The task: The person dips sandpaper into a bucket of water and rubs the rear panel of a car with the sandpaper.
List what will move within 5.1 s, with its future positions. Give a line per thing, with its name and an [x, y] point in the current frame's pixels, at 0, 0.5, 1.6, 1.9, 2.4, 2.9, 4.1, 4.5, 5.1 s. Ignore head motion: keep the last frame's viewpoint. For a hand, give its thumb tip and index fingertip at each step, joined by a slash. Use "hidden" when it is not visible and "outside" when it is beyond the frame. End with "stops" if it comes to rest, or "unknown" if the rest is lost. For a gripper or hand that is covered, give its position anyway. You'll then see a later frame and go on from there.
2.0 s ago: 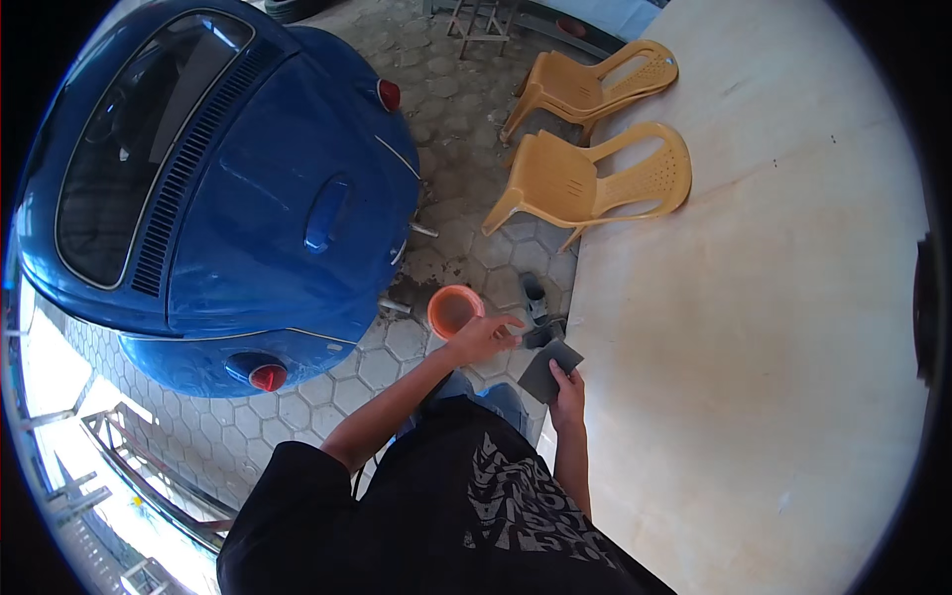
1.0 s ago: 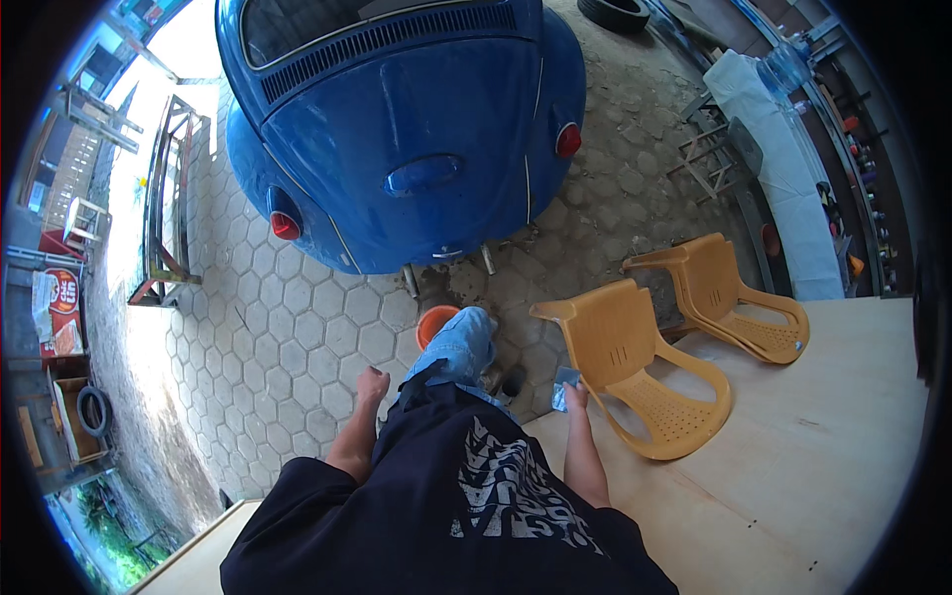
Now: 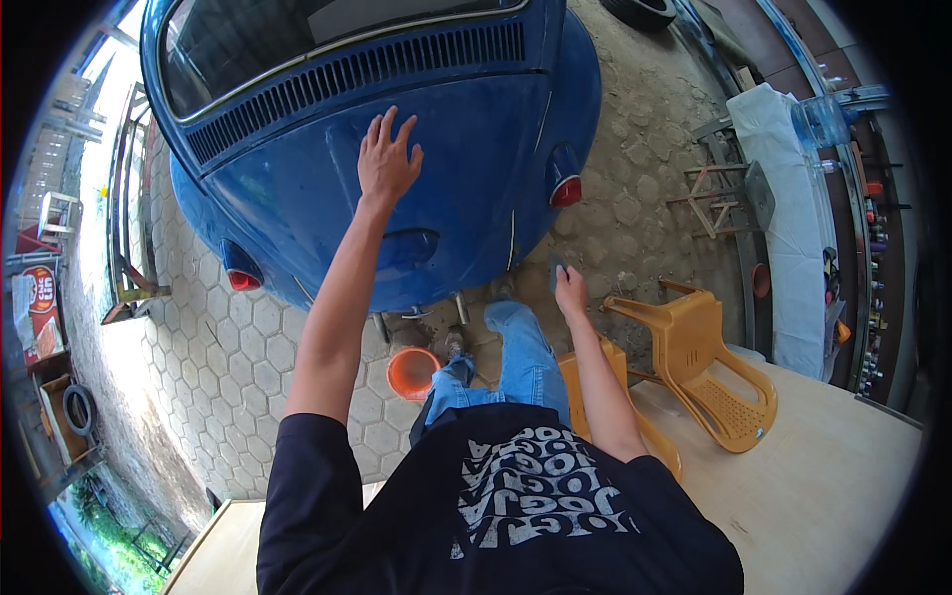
dark gray sandpaper sheet: [555, 274] [547, 77] [529, 50] [524, 42] [452, 79] [336, 105] [326, 126] [316, 125] [303, 122]
left hand: [415, 147]/[411, 118] [422, 111]/[438, 80] [424, 126]/[438, 97] [424, 124]/[437, 92] [433, 95]/[427, 67] [325, 108]/[304, 96] [331, 126]/[292, 124] [320, 118]/[279, 128] [311, 117]/[267, 124]
right hand: [558, 265]/[558, 272] [547, 90]/[547, 83] unknown

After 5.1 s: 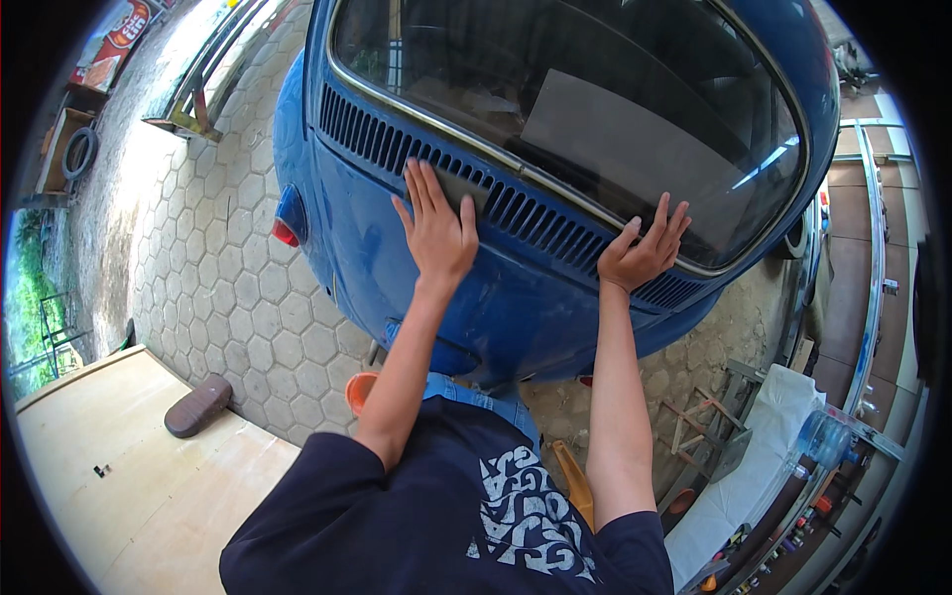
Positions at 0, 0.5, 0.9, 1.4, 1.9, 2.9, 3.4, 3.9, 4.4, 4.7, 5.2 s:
dark gray sandpaper sheet: [454, 190] [454, 190] [468, 181] [476, 199] [448, 162] [377, 129] [349, 138] [347, 127] [343, 109] [334, 86] [415, 146]
left hand: [466, 191]/[418, 155] [468, 198]/[423, 160] [487, 188]/[435, 146] [496, 211]/[446, 167] [477, 167]/[425, 133] [395, 125]/[355, 112] [365, 137]/[337, 131] [346, 125]/[322, 124] [343, 104]/[324, 99] [338, 79]/[318, 76] [427, 143]/[381, 118]

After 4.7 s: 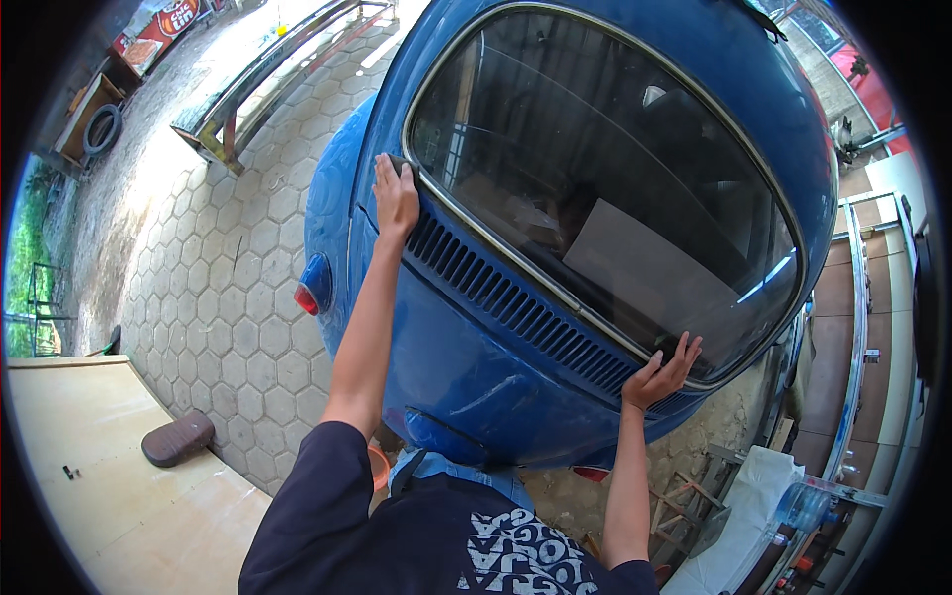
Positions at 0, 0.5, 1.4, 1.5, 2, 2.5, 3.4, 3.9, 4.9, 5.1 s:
dark gray sandpaper sheet: [399, 170] [475, 257] [545, 340] [545, 339] [645, 388] [583, 369] [640, 375] [640, 386] [637, 384] [611, 394]
left hand: [406, 165]/[382, 154] [487, 256]/[448, 222] [558, 330]/[542, 297] [554, 335]/[542, 316] [577, 349]/[566, 344] [468, 310]/[438, 286] [483, 318]/[450, 288] stops
right hand: [664, 354]/[688, 333] [653, 346]/[676, 326] [581, 382]/[598, 365] [587, 375]/[611, 358] [651, 401]/[650, 404] [562, 379]/[572, 351] [614, 377]/[643, 357] [613, 387]/[643, 369] [594, 401]/[619, 384] [582, 400]/[607, 381]

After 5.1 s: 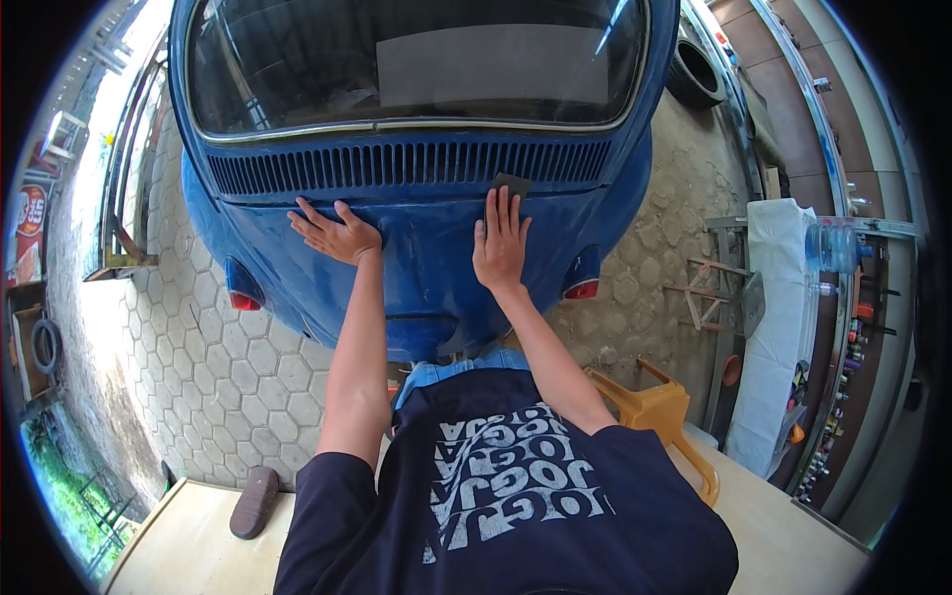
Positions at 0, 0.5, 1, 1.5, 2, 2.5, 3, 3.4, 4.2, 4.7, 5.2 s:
dark gray sandpaper sheet: [509, 192] [513, 147] [478, 176] [451, 186] [423, 197] [404, 177] [419, 140] [507, 138] [579, 156] [592, 153] [549, 166]
right hand: [484, 214]/[496, 183] [477, 185]/[496, 150] [447, 203]/[457, 165] unknown

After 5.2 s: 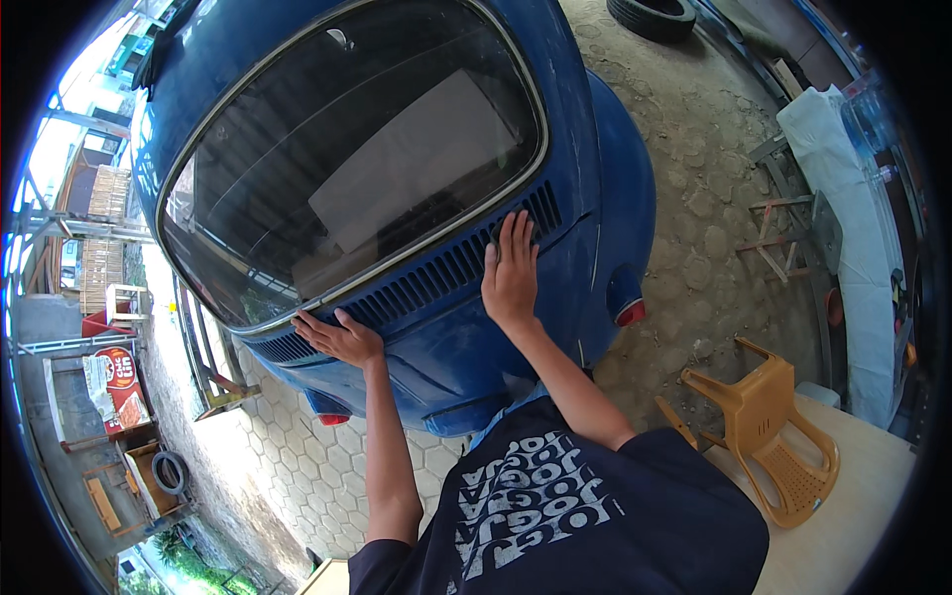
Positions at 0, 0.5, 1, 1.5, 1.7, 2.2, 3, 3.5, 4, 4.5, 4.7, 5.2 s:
dark gray sandpaper sheet: [515, 232] [530, 218] [548, 190] [498, 226] [475, 234] [468, 213] [444, 272] [442, 281] [411, 284] [398, 310] [371, 322] [327, 310]
left hand: [336, 310]/[297, 312] [331, 316]/[294, 316] [334, 317]/[295, 318] [342, 312]/[301, 314] [342, 308]/[302, 310] [352, 299]/[310, 299] [353, 302]/[311, 302] [365, 322]/[352, 309] [388, 327]/[384, 312] [378, 324]/[371, 313] [363, 329]/[347, 322] [355, 317]/[321, 313]
right hand: [498, 235]/[518, 205] [512, 223]/[530, 192] [519, 210]/[540, 181] [475, 250]/[491, 211] [455, 267]/[460, 228] [449, 263]/[453, 222] [439, 308]/[425, 274] [444, 319]/[425, 290] [416, 326]/[396, 295] [418, 353]/[382, 313] [416, 277]/[393, 246] [427, 242]/[407, 212]

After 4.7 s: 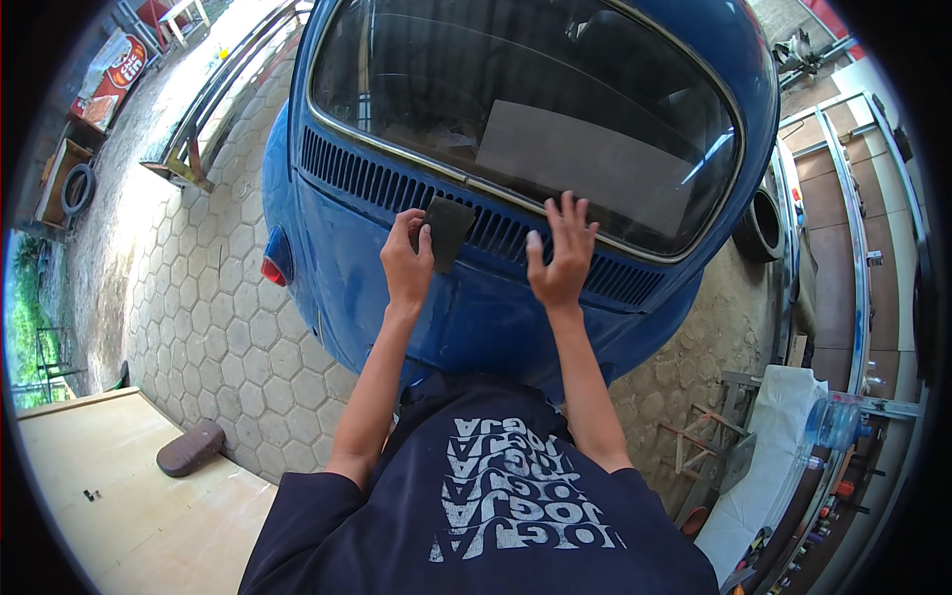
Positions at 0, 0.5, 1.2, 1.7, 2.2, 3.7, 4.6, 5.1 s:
dark gray sandpaper sheet: [445, 234] [421, 186] [426, 212] [427, 237] [396, 215] [358, 184] [342, 177] [361, 197]
left hand: [432, 232]/[426, 213] [439, 217]/[412, 184] [433, 231]/[409, 199] [436, 252]/[443, 220] [428, 221]/[413, 207] [380, 167]/[345, 165] [360, 164]/[330, 161] [378, 183]/[348, 175]
right hand: [530, 241]/[542, 205] [560, 228]/[573, 196] unknown

